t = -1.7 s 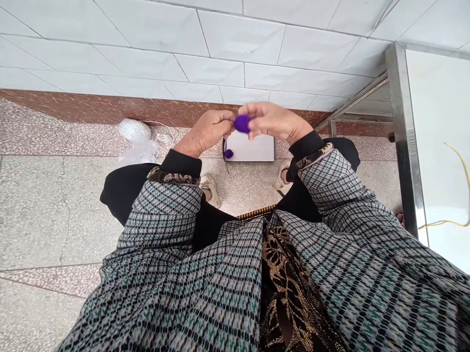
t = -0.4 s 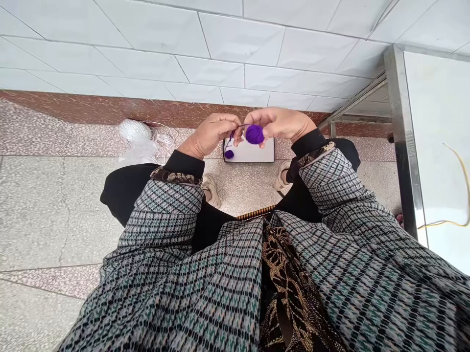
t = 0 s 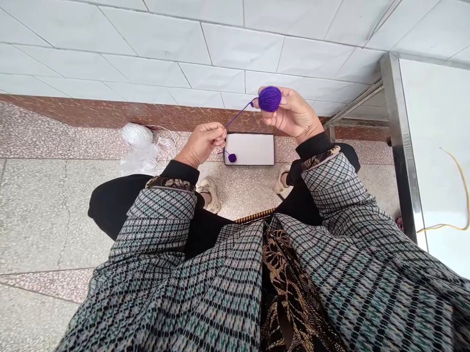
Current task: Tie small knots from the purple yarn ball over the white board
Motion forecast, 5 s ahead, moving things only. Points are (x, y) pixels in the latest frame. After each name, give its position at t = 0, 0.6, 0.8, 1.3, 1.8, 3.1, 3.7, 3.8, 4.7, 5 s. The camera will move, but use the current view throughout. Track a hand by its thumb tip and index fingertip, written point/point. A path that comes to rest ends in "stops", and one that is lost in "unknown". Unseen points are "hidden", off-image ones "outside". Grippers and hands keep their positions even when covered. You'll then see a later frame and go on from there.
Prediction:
larger purple yarn ball: (269, 99) (277, 105) (259, 114) (257, 89) (280, 70) (255, 85) (259, 108) (257, 119) (244, 100) (246, 131)
right hand: (264, 94)/(259, 95) (277, 102)/(267, 102) (258, 113)/(252, 111) (257, 89)/(246, 85) (278, 67)/(273, 65) (248, 82)/(256, 80) (259, 115)/(256, 106) (259, 124)/(253, 116) (242, 107)/(246, 96) (248, 137)/(243, 126)

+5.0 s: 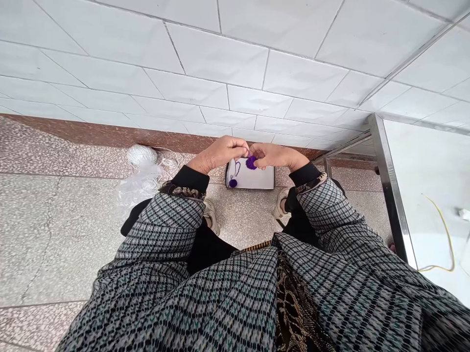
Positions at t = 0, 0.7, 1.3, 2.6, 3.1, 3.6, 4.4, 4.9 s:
larger purple yarn ball: (252, 162) (265, 152) (304, 115) (260, 138) (258, 150) (259, 128) (252, 169) (248, 143)
smaller purple yarn ball: (233, 183) (233, 183) (233, 183) (233, 183) (233, 183) (233, 183) (239, 190) (243, 189)
left hand: (244, 153)/(244, 157) (248, 150)/(245, 158) (224, 145)/(223, 147) (256, 164)/(253, 170) (245, 151)/(242, 156) (255, 160)/(249, 166) (246, 160)/(244, 164) (249, 151)/(249, 140)
right hand: (253, 167)/(250, 158) (263, 159)/(257, 147) (302, 105)/(296, 108) (259, 142)/(257, 136) (260, 151)/(253, 146) (252, 132)/(258, 128) (250, 170)/(247, 161) (243, 140)/(250, 141)

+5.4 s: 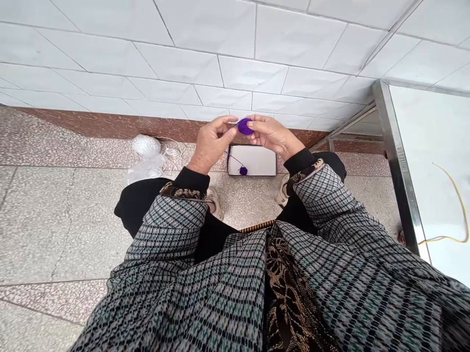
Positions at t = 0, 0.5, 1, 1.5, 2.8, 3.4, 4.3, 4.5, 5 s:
larger purple yarn ball: (246, 126) (249, 142) (251, 138) (250, 131) (251, 125) (248, 127) (250, 150) (249, 129) (246, 151)
smaller purple yarn ball: (243, 171) (243, 171) (243, 171) (243, 171) hidden hidden hidden (256, 157) (260, 157)
left hand: (235, 131)/(239, 125) (243, 146)/(239, 152) (245, 147)/(243, 153) (248, 151)/(245, 157) (249, 158)/(245, 164) (248, 152)/(247, 159) (241, 146)/(243, 152) (234, 139)/(237, 145) (235, 140)/(237, 145)
right hand: (235, 121)/(244, 122) (243, 147)/(245, 137) (244, 142)/(247, 132) (245, 133)/(251, 125) (246, 127)/(253, 120) (241, 130)/(250, 122) (248, 154)/(246, 142) (246, 135)/(247, 124) (246, 157)/(245, 143)

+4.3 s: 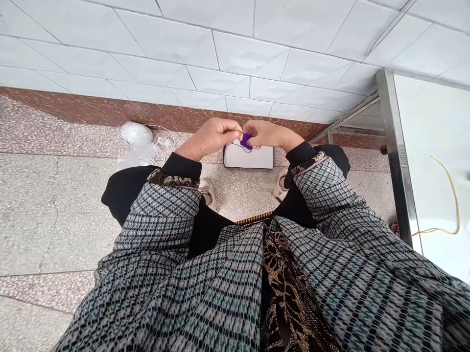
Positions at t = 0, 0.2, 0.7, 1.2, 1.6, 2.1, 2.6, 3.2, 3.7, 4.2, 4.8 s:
larger purple yarn ball: (247, 141) (247, 117) (242, 141) (244, 147) (253, 99) (242, 141) (247, 136) (248, 118) (252, 100) (242, 142) (245, 143)
left hand: (238, 136)/(239, 142) (230, 128)/(233, 135) (232, 129)/(233, 135) (234, 132)/(236, 138) (242, 143)/(241, 149) (232, 128)/(233, 135) (240, 137)/(239, 143) (246, 147)/(244, 152) (240, 136)/(238, 143) (232, 129)/(233, 136) (237, 137)/(238, 143)
right hand: (245, 144)/(243, 132) (243, 124)/(244, 112) (242, 147)/(242, 132) (244, 148)/(242, 135) (242, 99)/(250, 95) (242, 146)/(240, 132) (242, 139)/(243, 128) (241, 121)/(248, 112) (243, 98)/(250, 96) (243, 144)/(242, 129) (245, 150)/(240, 139)

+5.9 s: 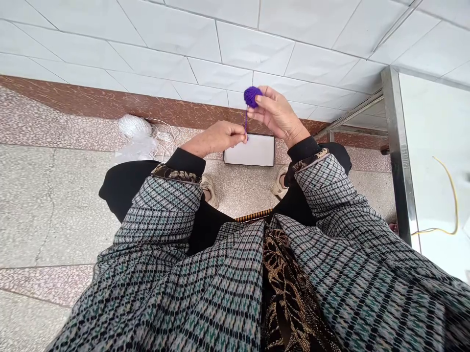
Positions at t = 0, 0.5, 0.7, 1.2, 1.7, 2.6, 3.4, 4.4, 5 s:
larger purple yarn ball: (253, 97) (259, 94) (253, 105) (255, 95) (244, 126) (246, 116) (251, 105) (245, 123) (249, 143)
smaller purple yarn ball: (246, 138) (245, 139) (244, 139) (242, 139) (243, 140) (261, 146) (267, 144) (268, 162) (268, 162)
left hand: (242, 138)/(242, 144) (236, 127)/(238, 134) (245, 145)/(245, 151) (238, 132)/(238, 138) (233, 123)/(235, 129) (237, 133)/(237, 139) (247, 143)/(243, 148) (234, 134)/(229, 141) (244, 153)/(239, 158)
right hand: (245, 100)/(255, 97) (250, 98)/(253, 91) (245, 105)/(255, 101) (245, 97)/(253, 95) (238, 130)/(244, 118) (238, 115)/(244, 110) (250, 106)/(253, 102) (241, 130)/(243, 117) (246, 147)/(247, 139)

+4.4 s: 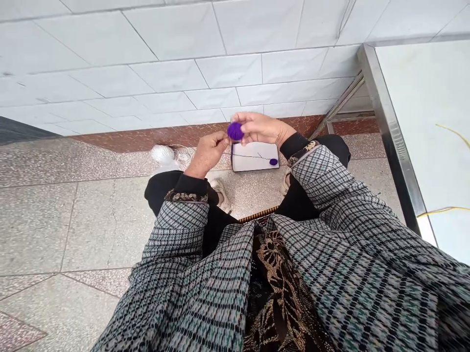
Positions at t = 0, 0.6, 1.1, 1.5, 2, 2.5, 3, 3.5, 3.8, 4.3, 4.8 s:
larger purple yarn ball: (235, 131) (247, 149) (253, 135) (250, 158) (254, 143) (257, 125) (251, 159) (252, 163) (250, 135) (251, 166) (254, 156)
smaller purple yarn ball: (273, 161) (273, 161) (273, 161) (273, 161) (268, 162) (255, 155) (255, 155) (254, 156) (254, 156) hidden hidden
left hand: (229, 143)/(227, 149) (241, 158)/(238, 163) (252, 161)/(249, 166) (242, 150)/(242, 156) (254, 169)/(253, 174) (248, 162)/(249, 168) (236, 155)/(238, 160) (240, 155)/(242, 160) (245, 160)/(246, 166) (240, 154)/(240, 159) (249, 165)/(249, 170)
right hand: (231, 138)/(232, 127) (245, 153)/(244, 145) (248, 140)/(253, 132) (254, 163)/(248, 155) (252, 144)/(254, 139) (249, 131)/(253, 127) (252, 163)/(247, 156) (252, 165)/(249, 158) (242, 137)/(247, 133) (253, 168)/(248, 160) (255, 159)/(253, 153)

